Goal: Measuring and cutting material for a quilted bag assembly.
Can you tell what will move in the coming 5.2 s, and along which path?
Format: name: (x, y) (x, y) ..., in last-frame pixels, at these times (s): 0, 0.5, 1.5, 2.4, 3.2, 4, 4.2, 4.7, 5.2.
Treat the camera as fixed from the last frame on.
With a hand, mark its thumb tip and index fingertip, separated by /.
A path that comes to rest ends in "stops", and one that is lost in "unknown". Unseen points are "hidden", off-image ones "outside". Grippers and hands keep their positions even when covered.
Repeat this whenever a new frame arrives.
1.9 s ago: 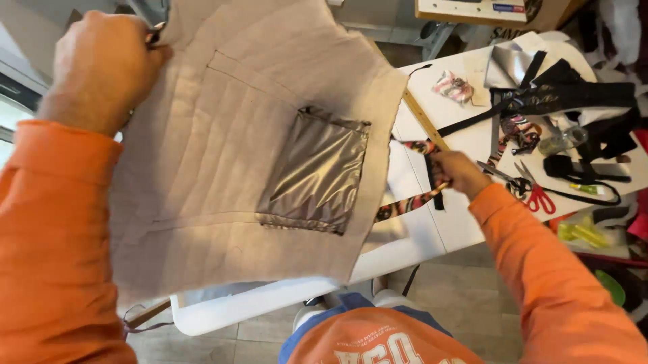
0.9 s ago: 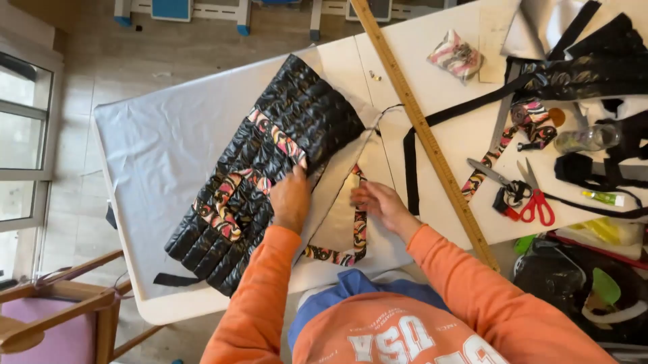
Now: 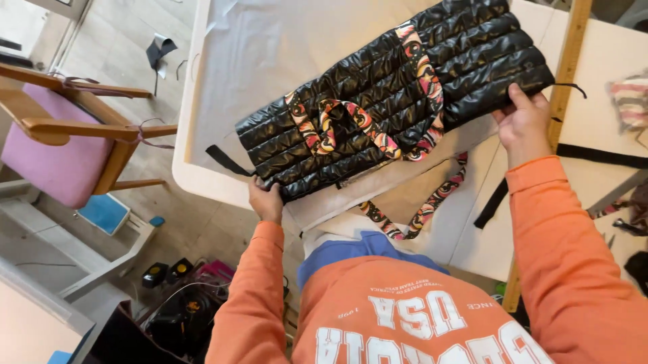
black quilted bag with patterned handles: (390, 106) (384, 127) (387, 125) (389, 140) (381, 138) (353, 143) (355, 140) (401, 154) (449, 167)
left hand: (273, 182)/(255, 174) (288, 214)/(271, 205) (281, 209)/(280, 208) (263, 176)/(252, 176) (266, 182)/(249, 180) (239, 165)/(215, 168) (245, 168)/(214, 168) (401, 224)/(419, 206) (440, 219)/(445, 212)
right hand: (512, 84)/(520, 78) (529, 93)/(532, 96) (531, 86)/(543, 92) (498, 193)/(502, 192) (510, 203)/(507, 198) (481, 215)/(483, 216) (459, 220)/(462, 226) (452, 227)/(452, 232) (468, 233)/(472, 232)

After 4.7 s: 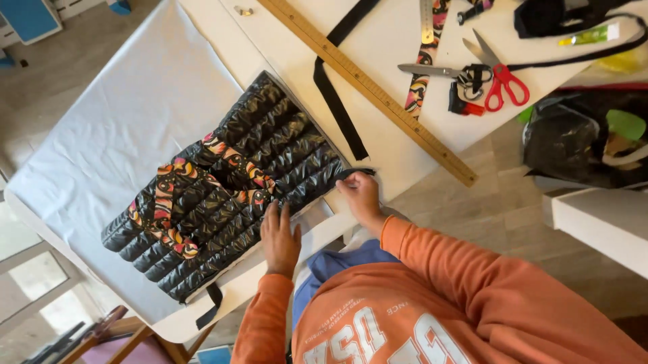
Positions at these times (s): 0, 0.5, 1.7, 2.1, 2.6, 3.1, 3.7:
black quilted bag with patterned handles: (225, 192) (238, 179) outside outside outside outside outside
left hand: (297, 224)/(285, 204) (306, 196)/(300, 190) outside outside outside outside outside
right hand: (337, 179)/(343, 181) (319, 193)/(325, 187) outside outside outside outside outside

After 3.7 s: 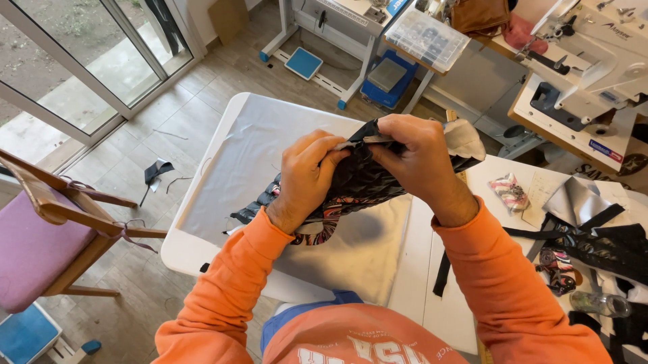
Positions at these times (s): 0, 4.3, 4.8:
black quilted bag with patterned handles: (359, 182) (349, 245) (338, 278)
left hand: (348, 145)/(345, 141) (199, 191)/(198, 191) (262, 182)/(258, 182)
right hand: (366, 143)/(372, 135) (589, 247)/(596, 258) (468, 262)/(472, 268)

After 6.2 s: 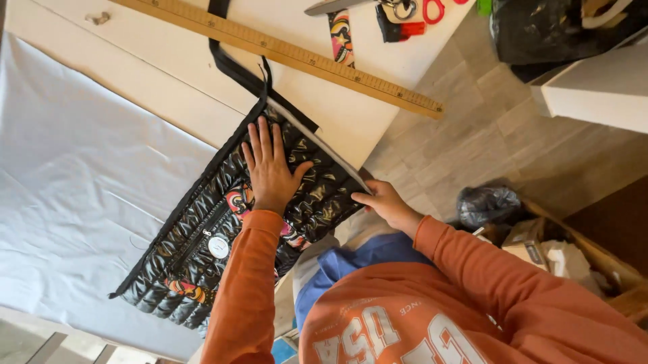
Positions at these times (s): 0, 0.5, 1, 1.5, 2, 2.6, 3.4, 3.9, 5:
black quilted bag with patterned handles: (238, 227) (235, 224) (240, 227) (231, 233) (231, 233) (231, 233) (233, 230) (236, 233) (221, 248)
left hand: (316, 163)/(276, 126) (321, 154)/(278, 119) (318, 158)/(278, 124) (278, 288)/(252, 280) (285, 300)/(262, 296) (286, 295)/(255, 286) (227, 316)/(233, 326) (229, 317)/(231, 329) (237, 319)/(239, 332)
right hand: (351, 195)/(355, 194) (353, 194)/(358, 191) (357, 194)/(360, 190) (362, 232)/(366, 220) (310, 283)/(281, 283) (311, 269)/(285, 262) (316, 239)/(321, 240) (319, 233)/(324, 227) (330, 192)/(333, 194)

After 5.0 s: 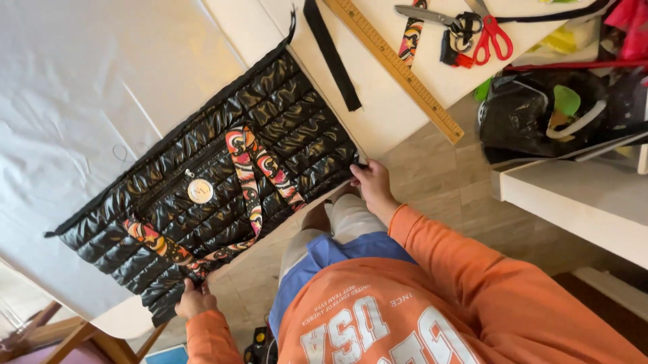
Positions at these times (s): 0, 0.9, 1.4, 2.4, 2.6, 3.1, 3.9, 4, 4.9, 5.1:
black quilted bag with patterned handles: (213, 187) (257, 149) (220, 166) (123, 254) (129, 263) (133, 251) (98, 265) (100, 262) (131, 229) (148, 217)
short black zipper strip: hidden hidden hidden (176, 303) (177, 299) (22, 363) (21, 190) stops
left hand: (186, 278)/(180, 294) (350, 140)/(323, 103) (308, 159)/(288, 133) (160, 312)/(151, 325) (161, 313)/(150, 319) outside (56, 247)/(47, 246) (57, 237)/(43, 237) (69, 226)/(52, 230) (65, 220)/(33, 224)
right hand: (352, 165)/(354, 167) (361, 156)/(365, 154) (337, 158)/(330, 139) (125, 236)/(104, 228) (84, 223)/(57, 217) (93, 212)/(76, 212) (77, 217)/(72, 216) (78, 217)/(72, 217) (188, 250)/(181, 245) (246, 220)/(242, 214)

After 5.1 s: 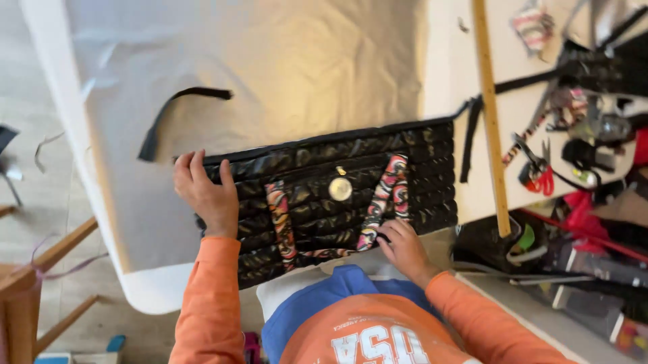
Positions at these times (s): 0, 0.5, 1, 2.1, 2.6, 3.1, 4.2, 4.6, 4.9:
black quilted bag with patterned handles: (329, 197) (396, 178) (402, 177) (381, 182) (381, 182) (381, 182) (384, 189) (383, 191) (377, 189)
metal tailor's shears with black handles: (530, 160) (530, 160) (530, 160) (528, 157) (532, 158) (525, 234) (465, 228) (459, 228) (458, 227)
left hand: (230, 160)/(207, 150) (434, 168)/(438, 144) (458, 155)/(457, 126) (459, 155)/(455, 127) (455, 157)/(452, 128) (463, 156)/(459, 126) (462, 139)/(459, 129) (468, 141)/(471, 146) (456, 141)/(461, 138)
right hand: (378, 236)/(377, 229) (453, 221)/(450, 219) (452, 222)/(448, 225) (536, 174)/(537, 159) (535, 180)/(540, 166) (502, 243)/(509, 232) (450, 232)/(457, 229) (444, 233)/(451, 230) (441, 233)/(448, 230)

